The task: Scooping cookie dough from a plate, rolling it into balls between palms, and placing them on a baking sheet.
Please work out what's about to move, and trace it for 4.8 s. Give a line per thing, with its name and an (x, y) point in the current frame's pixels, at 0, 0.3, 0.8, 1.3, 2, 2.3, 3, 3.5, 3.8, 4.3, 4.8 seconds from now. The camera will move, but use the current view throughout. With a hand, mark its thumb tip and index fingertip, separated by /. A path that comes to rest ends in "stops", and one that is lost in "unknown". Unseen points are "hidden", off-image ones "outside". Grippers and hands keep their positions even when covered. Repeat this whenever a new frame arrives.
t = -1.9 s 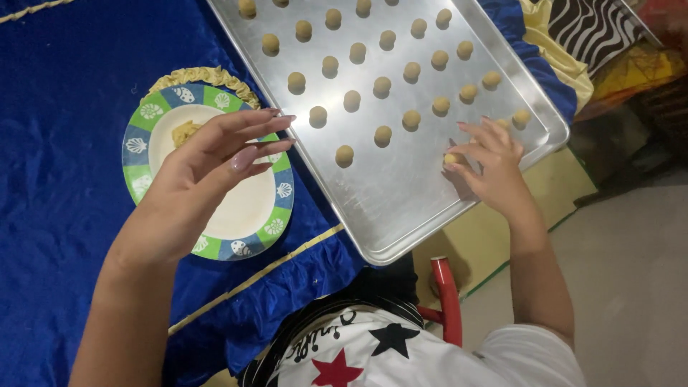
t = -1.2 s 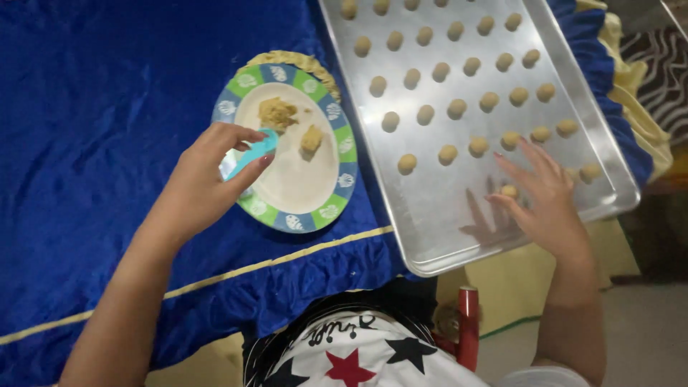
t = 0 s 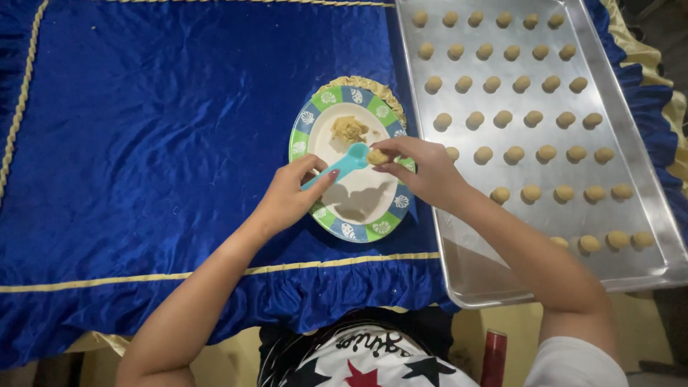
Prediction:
turquoise measuring spoon: (344, 166) (351, 177) (352, 180) (352, 182) (353, 177) (344, 168) (348, 177) stops
left hand: (335, 174)/(328, 177) (346, 182)/(342, 188) (348, 187)/(345, 195) (347, 186)/(344, 196) (345, 184)/(341, 194) (338, 175)/(336, 186) (343, 186)/(357, 183) stops
right hand: (378, 168)/(374, 149) (377, 174)/(373, 153) (377, 179)/(370, 154) (376, 180)/(369, 146) (382, 171)/(365, 144) (363, 167)/(346, 144) (368, 173)/(351, 156) (366, 170)/(352, 163) (365, 168)/(352, 164) (367, 163)/(352, 154) (366, 151)/(360, 154)

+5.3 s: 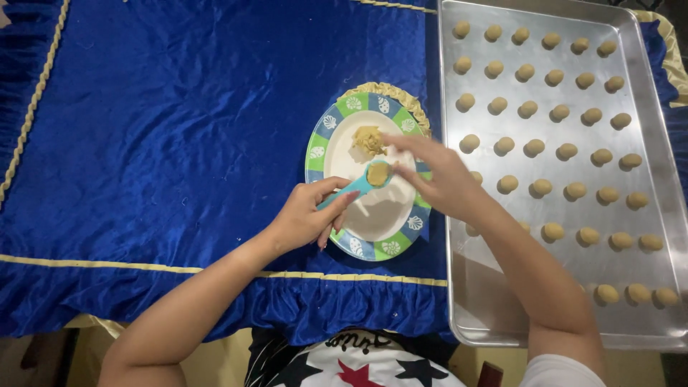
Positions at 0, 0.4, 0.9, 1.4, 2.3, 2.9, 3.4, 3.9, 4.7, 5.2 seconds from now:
turquoise measuring spoon: (357, 187) (361, 200) (361, 190) (357, 194) (350, 187) (354, 204) (340, 221) stops
cookie dough portion / ball: (377, 173) (388, 187) (384, 174) (380, 183) (382, 175) (413, 153) (419, 152) hidden hidden hidden
left hand: (350, 196)/(364, 193) (357, 208)/(371, 207) (351, 201)/(366, 199) (350, 201)/(365, 199) (348, 197)/(360, 193) (349, 206)/(342, 203) (362, 191)/(347, 134) (408, 112)/(453, 58) (414, 140)/(448, 117) (373, 98)/(426, 77)
right hand: (390, 168)/(377, 142) (373, 198)/(367, 183) (375, 192)/(365, 154) (380, 187)/(371, 178) (382, 176)/(377, 169) (411, 148)/(398, 148) (410, 167)/(401, 135) (398, 154)/(383, 102) (398, 202)/(395, 109) (366, 251)/(370, 139)

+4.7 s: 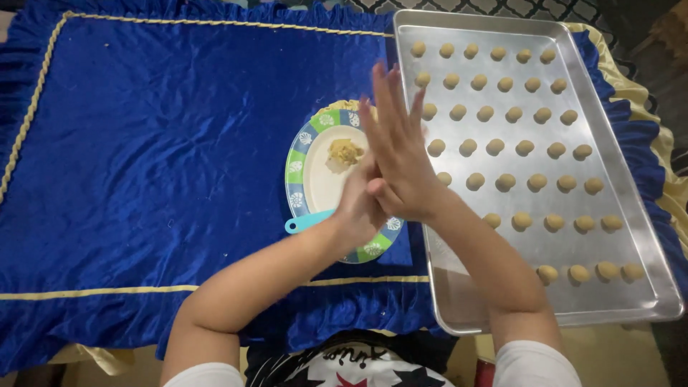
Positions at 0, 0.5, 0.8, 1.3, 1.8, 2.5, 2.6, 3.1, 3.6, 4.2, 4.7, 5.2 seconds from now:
left hand: (379, 146)/(409, 124) (339, 111)/(385, 92) (339, 115)/(399, 94) (387, 130)/(450, 108) (367, 135)/(401, 103) (360, 142)/(394, 99) (358, 135)/(395, 99) (341, 109)/(398, 95) (365, 135)/(414, 87) (390, 110)/(460, 62) (340, 136)/(365, 90) (353, 112)/(410, 94)
right hand: (366, 197)/(354, 116) (344, 246)/(337, 144) (354, 222)/(344, 128) (343, 264)/(314, 187) (354, 233)/(338, 150) (358, 247)/(319, 169) (361, 213)/(342, 121) (348, 249)/(317, 160) (354, 217)/(331, 127) (350, 231)/(320, 145) (356, 202)/(332, 124) (357, 217)/(326, 135)

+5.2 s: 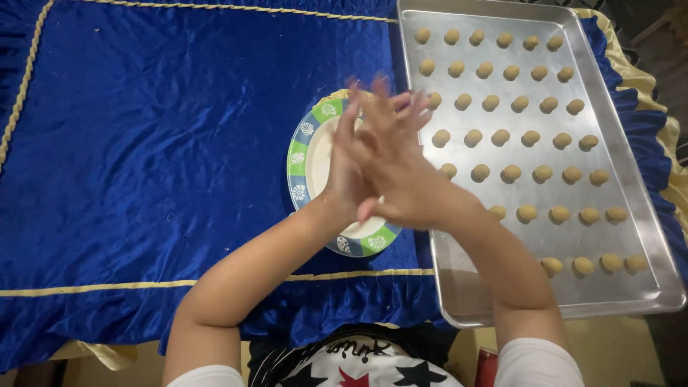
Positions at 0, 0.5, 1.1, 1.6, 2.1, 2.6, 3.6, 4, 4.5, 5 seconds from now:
cookie dough portion / ball: hidden hidden (374, 135) hidden hidden hidden (406, 153) (403, 149) (399, 152) hidden
left hand: (357, 103)/(418, 83) (369, 138)/(423, 73) (370, 94)/(385, 63) (414, 136)/(429, 106) (418, 144)/(427, 114) (420, 146)/(435, 120) (414, 157)/(436, 119) (417, 156)/(432, 126) (414, 165)/(425, 128) (413, 159)/(427, 128)
right hand: (362, 215)/(330, 128) (361, 197)/(339, 122) (379, 145)/(370, 117) (384, 148)/(406, 118) (398, 137)/(417, 135) (398, 138)/(416, 132) (394, 151)/(411, 138) (397, 143)/(406, 135) (397, 149)/(403, 144) (387, 146)/(395, 145)

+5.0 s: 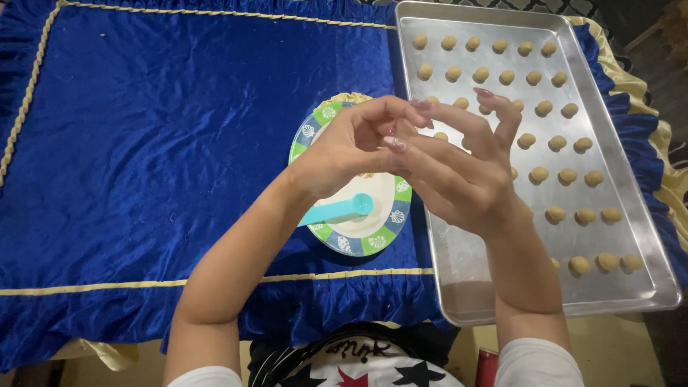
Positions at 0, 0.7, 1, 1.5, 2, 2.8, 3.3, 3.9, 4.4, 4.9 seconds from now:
turquoise measuring spoon: (337, 210) (337, 210) (337, 210) (337, 210) (337, 210) (337, 210) (337, 210) (345, 211) (300, 155) (298, 154)
cookie dough portion / ball: hidden hidden hidden (406, 146) (464, 160) (518, 260) (511, 267) stops
crumbly lump of cookie dough: hidden hidden hidden hidden hidden (350, 138) (350, 138) (350, 138) (337, 143) (332, 142)
left hand: (411, 158)/(424, 128) (408, 157)/(430, 111) (409, 153)/(426, 116) (412, 157)/(430, 120) (431, 176)/(456, 126) (444, 183)/(462, 159) (412, 198)/(429, 164) (340, 219)/(329, 208) (305, 165)/(298, 172) (298, 161)/(296, 167)
right hand: (385, 146)/(393, 145) (392, 147)/(393, 147) (382, 146)/(392, 137) (397, 185)/(407, 107) (466, 173)/(465, 142) (524, 269)/(525, 253) (532, 259)/(543, 218) (377, 163)/(373, 139) (334, 156)/(328, 133) (326, 163)/(321, 131)

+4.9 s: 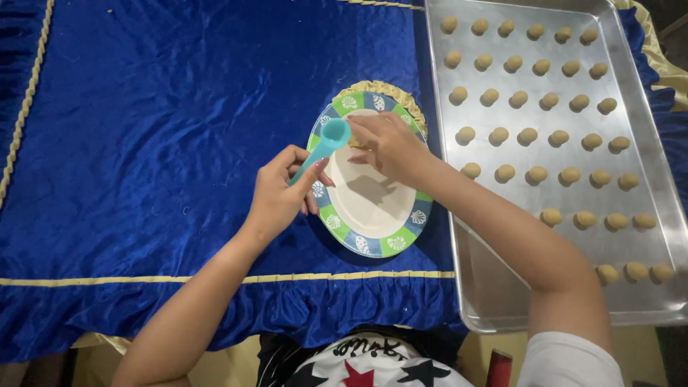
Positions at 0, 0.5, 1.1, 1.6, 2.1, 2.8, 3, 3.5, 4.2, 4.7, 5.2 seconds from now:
turquoise measuring spoon: (320, 151) (323, 156) (334, 167) (334, 165) (335, 164) (335, 162) (326, 159) stops
crumbly lump of cookie dough: (356, 138) (354, 136) (352, 134) (347, 136) (344, 137) (341, 138) (335, 140) stops
small pinch of cookie dough: hidden hidden hidden hidden hidden (360, 123) (370, 107) (394, 118) (369, 122) (380, 144) (393, 145)
left hand: (323, 161)/(320, 166) (326, 166)/(323, 173) (328, 175)/(329, 188) (325, 173)/(328, 186) (327, 172)/(328, 187) (331, 168)/(330, 183) (324, 166)/(324, 180) (322, 165)/(325, 179) (319, 162)/(323, 177) (322, 164)/(323, 179) (324, 165)/(326, 180)
right hand: (347, 158)/(344, 125) (353, 144)/(344, 127) (348, 134)/(338, 123) (348, 134)/(338, 123) (349, 131)/(341, 121) (352, 124)/(345, 115) (362, 106)/(355, 97) (385, 121)/(381, 117) (364, 127)/(369, 121) (376, 149)/(378, 143) (388, 150)/(391, 144)

